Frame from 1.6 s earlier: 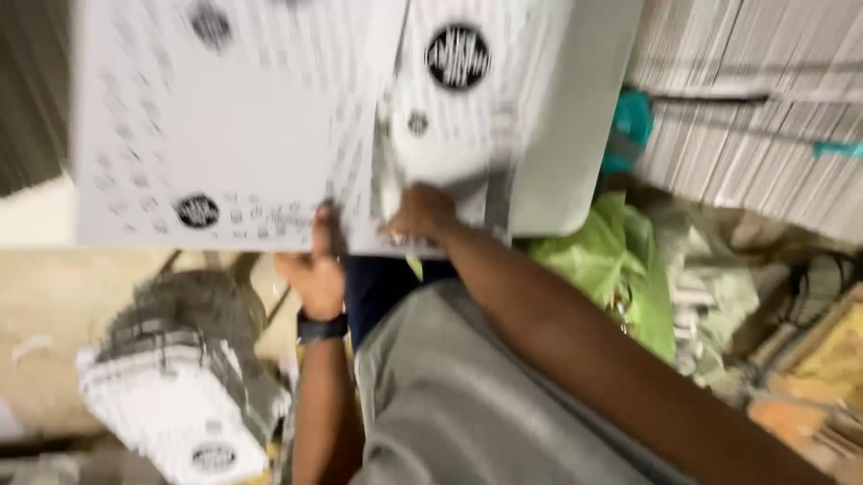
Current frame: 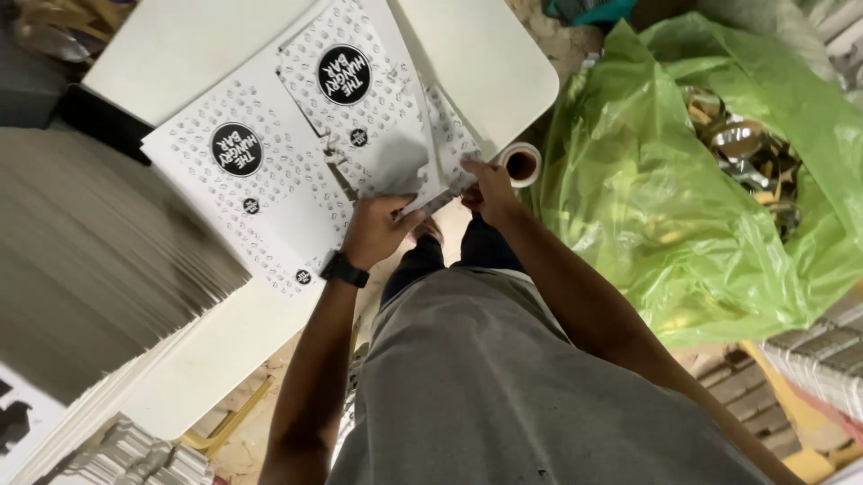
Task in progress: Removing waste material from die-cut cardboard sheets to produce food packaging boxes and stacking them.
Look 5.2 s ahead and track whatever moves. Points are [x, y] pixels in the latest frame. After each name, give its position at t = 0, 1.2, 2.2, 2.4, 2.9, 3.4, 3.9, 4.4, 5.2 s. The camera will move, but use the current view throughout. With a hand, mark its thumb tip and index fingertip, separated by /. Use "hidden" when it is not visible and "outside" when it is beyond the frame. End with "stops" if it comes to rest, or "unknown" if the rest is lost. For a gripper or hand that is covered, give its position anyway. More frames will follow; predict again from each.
white printed Hungry Bar box blanks: [364, 121] [439, 133] [394, 449] [418, 455] stops
white printed Hungry Bar box blanks: [263, 195] [263, 195] [263, 195] [263, 195] [263, 195] [289, 131] [321, 144] [321, 147] [323, 152]
white die-cut cardboard waste frames: [317, 155] [329, 96] [329, 96] [329, 96] [329, 96] [356, 91] [369, 97] stops
left hand: [427, 206]/[420, 195] [350, 297]/[321, 273] outside outside [374, 342]/[354, 339] [325, 239]/[292, 249] [377, 243]/[351, 261] [378, 245]/[354, 264] [379, 256]/[361, 269]

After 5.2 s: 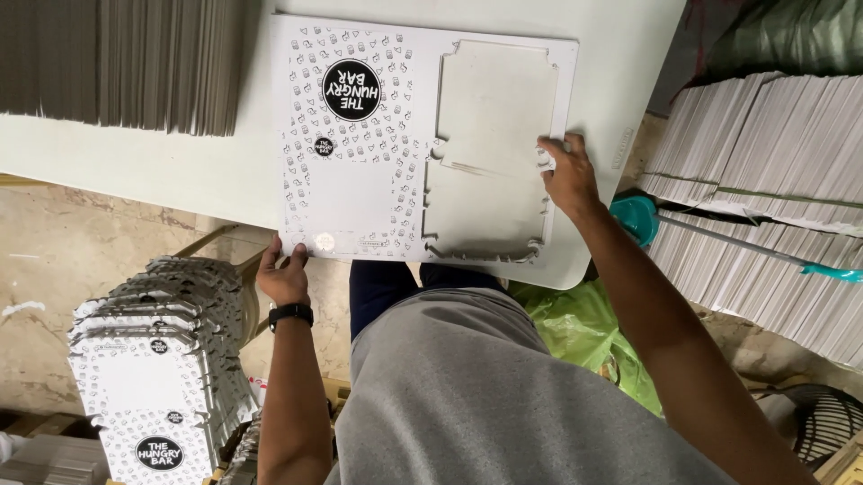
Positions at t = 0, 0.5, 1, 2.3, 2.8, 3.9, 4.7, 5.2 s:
left hand: [301, 246]/[277, 238] [320, 246]/[268, 228] [296, 255]/[276, 236] [298, 257]/[273, 238] [291, 259]/[276, 239] [312, 237]/[282, 244] [327, 242]/[327, 243] [335, 239]/[335, 250]
right hand: [544, 175]/[540, 142] [541, 181]/[542, 146] [544, 181]/[540, 149] [544, 179]/[546, 148] [549, 177]/[558, 126] [556, 75]/[556, 50] [552, 80]/[559, 53] [402, 168]/[389, 132]

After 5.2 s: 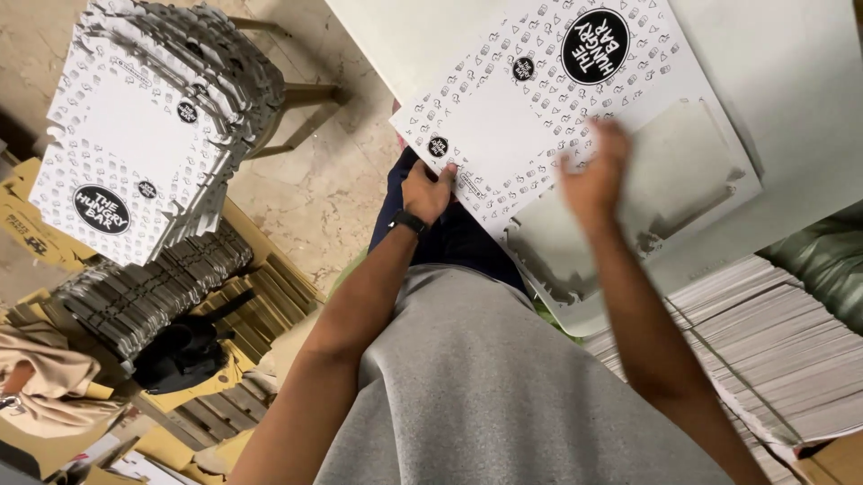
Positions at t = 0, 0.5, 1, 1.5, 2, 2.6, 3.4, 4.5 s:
white die-cut cardboard waste frames: [587, 151] [582, 149] [580, 139] [586, 145] [605, 141] [608, 139] [603, 137] [593, 152]
left hand: [454, 163]/[436, 169] [453, 157]/[441, 161] [456, 180]/[451, 174] [421, 121]/[386, 95] [462, 100]/[457, 68] [482, 84]/[468, 79] [462, 89]/[453, 70] [451, 114]/[433, 108]
right hand: [569, 158]/[598, 122] [451, 174]/[506, 89] [487, 166]/[505, 80] [462, 164]/[507, 92] [528, 180]/[568, 178] [463, 90]/[459, 117] [447, 103]/[455, 126] [436, 132]/[441, 139]

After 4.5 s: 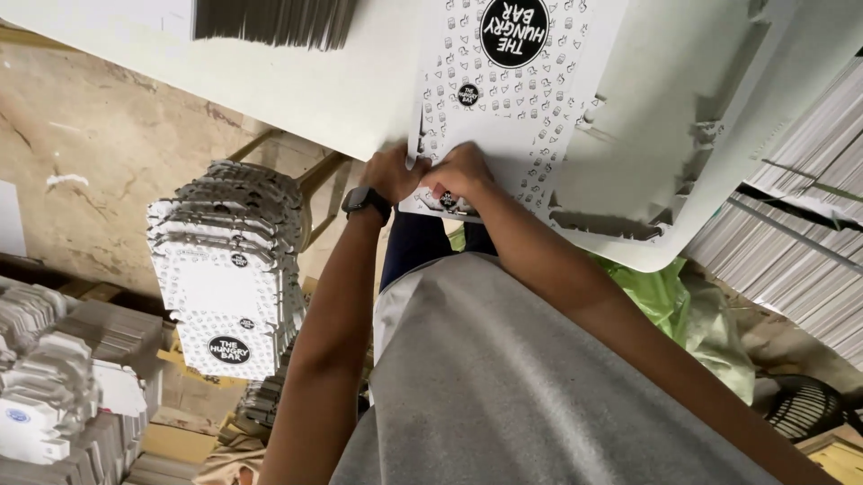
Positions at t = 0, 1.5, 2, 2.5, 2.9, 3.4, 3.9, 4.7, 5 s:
white printed Hungry Bar box blanks: [496, 97] [491, 98] [499, 79] [500, 80] [504, 77] [512, 61] [523, 64] [548, 44] [525, 59]
white die-cut cardboard waste frames: [583, 110] [581, 114] [584, 107] [586, 103] [585, 99] [595, 85] [593, 81] [612, 68] [616, 51]
left hand: [431, 158]/[416, 157] [424, 197]/[411, 202] [420, 172]/[405, 189] [434, 182]/[424, 197] [421, 174]/[402, 182] [467, 4]/outside outside outside [520, 19]/[481, 2]
right hand: [426, 185]/[433, 186] [420, 190]/[443, 197] [413, 193]/[445, 193] [434, 178]/[451, 182] [424, 178]/[444, 187] [570, 86]/[610, 73] [476, 30]/[474, 61] outside/[476, 37] outside/[470, 41]

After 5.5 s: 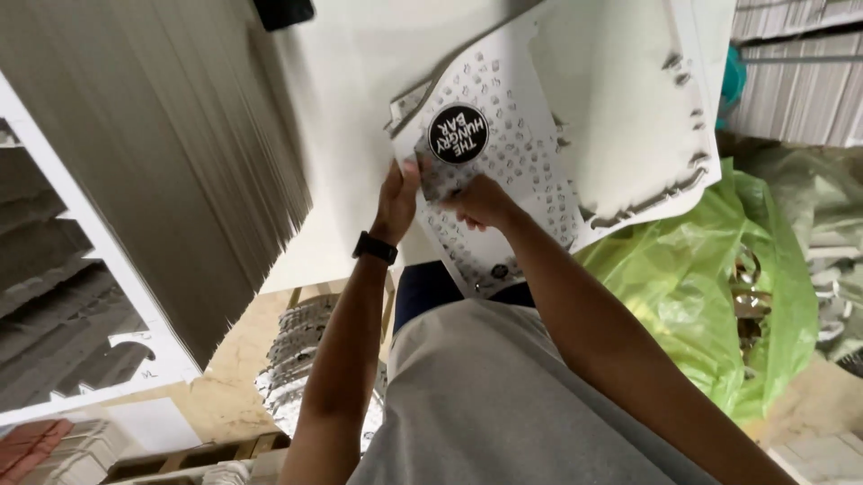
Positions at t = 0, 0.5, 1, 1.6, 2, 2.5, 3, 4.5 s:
left hand: [402, 166]/[420, 158] [386, 159]/[419, 196] [401, 166]/[421, 211] [461, 183]/[462, 205] [422, 169]/[418, 163] [416, 173]/[365, 148] [548, 176]/[500, 115] [524, 109]/[493, 70]
right hand: [439, 200]/[451, 211] [436, 216]/[453, 222] [434, 220]/[454, 225] [454, 212]/[462, 210] [506, 105]/[522, 99] [502, 84]/[516, 74] [521, 131]/[528, 122] [753, 128]/[673, 194]

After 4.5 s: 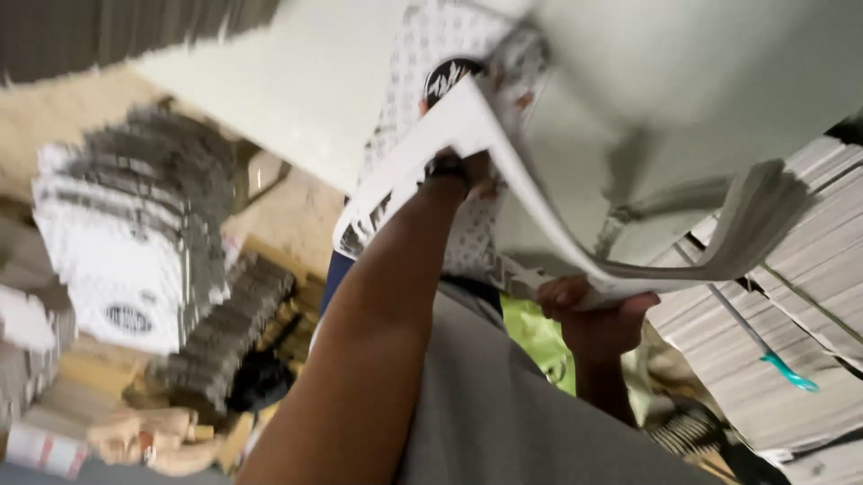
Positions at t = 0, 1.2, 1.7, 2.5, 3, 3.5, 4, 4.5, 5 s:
white printed Hungry Bar box blanks: [438, 148] [423, 155] [417, 162] [415, 165] [412, 168] [415, 167] [414, 153] [415, 161] [414, 163]
white die-cut cardboard waste frames: [519, 182] [487, 174] [475, 179] [467, 178] [468, 184] [472, 187] [469, 165] [482, 192] [483, 188]
left hand: [521, 130]/[528, 70] [422, 261]/[455, 178] [417, 254]/[455, 183] [408, 262]/[449, 185] [405, 254]/[449, 186] [400, 243]/[452, 188] [403, 228]/[448, 185] stops
right hand: [650, 304]/[562, 303] [448, 267]/[419, 262] [448, 257]/[420, 261] [447, 258]/[418, 232] [436, 261]/[419, 271] [421, 258]/[411, 269] [400, 249]/[410, 247] [436, 263]/[421, 260] [441, 260]/[418, 248]

